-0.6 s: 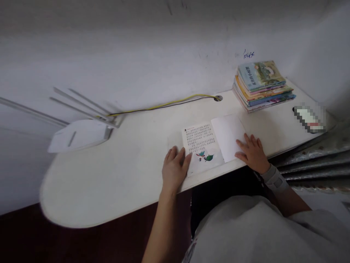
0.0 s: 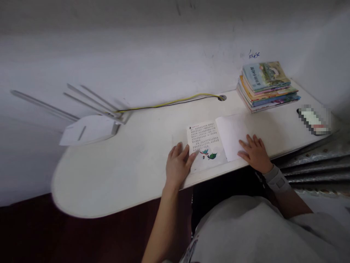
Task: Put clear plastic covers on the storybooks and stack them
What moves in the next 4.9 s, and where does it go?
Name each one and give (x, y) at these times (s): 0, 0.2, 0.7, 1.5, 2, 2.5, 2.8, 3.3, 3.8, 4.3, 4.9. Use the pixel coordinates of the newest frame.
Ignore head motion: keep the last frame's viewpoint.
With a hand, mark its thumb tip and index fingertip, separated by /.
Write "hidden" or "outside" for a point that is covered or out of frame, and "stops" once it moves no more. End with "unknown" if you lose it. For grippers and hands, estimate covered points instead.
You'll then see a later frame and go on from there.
yellow-covered storybook: (220, 142) (221, 141) (222, 143) (234, 133) (236, 135) (234, 139) stops
left hand: (194, 154)/(189, 146) (195, 154)/(189, 146) (188, 151)/(183, 142) (226, 139)/(226, 132) (230, 150)/(223, 139) (230, 154)/(225, 142) (208, 152)/(203, 140) (206, 151)/(196, 141) (210, 154)/(198, 141) (213, 154)/(198, 140) (213, 155)/(198, 141)
right hand: (239, 153)/(240, 141) (239, 152)/(241, 141) (215, 167)/(217, 150) (233, 150)/(231, 143) (251, 140)/(253, 131) (226, 160)/(222, 127) (216, 151)/(206, 140) (211, 153)/(205, 146) (207, 133)/(203, 116) (210, 133)/(210, 124) (210, 134)/(210, 125)

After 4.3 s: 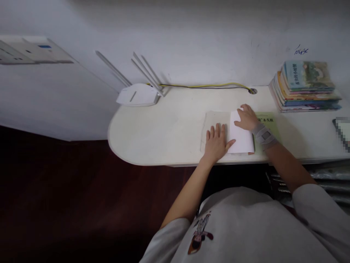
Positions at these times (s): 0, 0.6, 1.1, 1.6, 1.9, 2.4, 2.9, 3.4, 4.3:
left hand: (234, 141)/(223, 125) (234, 141)/(223, 125) (234, 144)/(226, 127) (245, 155)/(249, 143) (246, 155)/(249, 144) (248, 154)/(252, 142) (246, 156)/(250, 143) (242, 156)/(245, 144) (248, 159)/(243, 148)
right hand: (234, 121)/(236, 113) (234, 122)/(236, 115) (235, 114)/(234, 107) (240, 129)/(240, 113) (243, 130)/(240, 114) (244, 131)/(237, 122) (243, 131)/(236, 117) (240, 134)/(232, 124) (232, 135)/(233, 122)

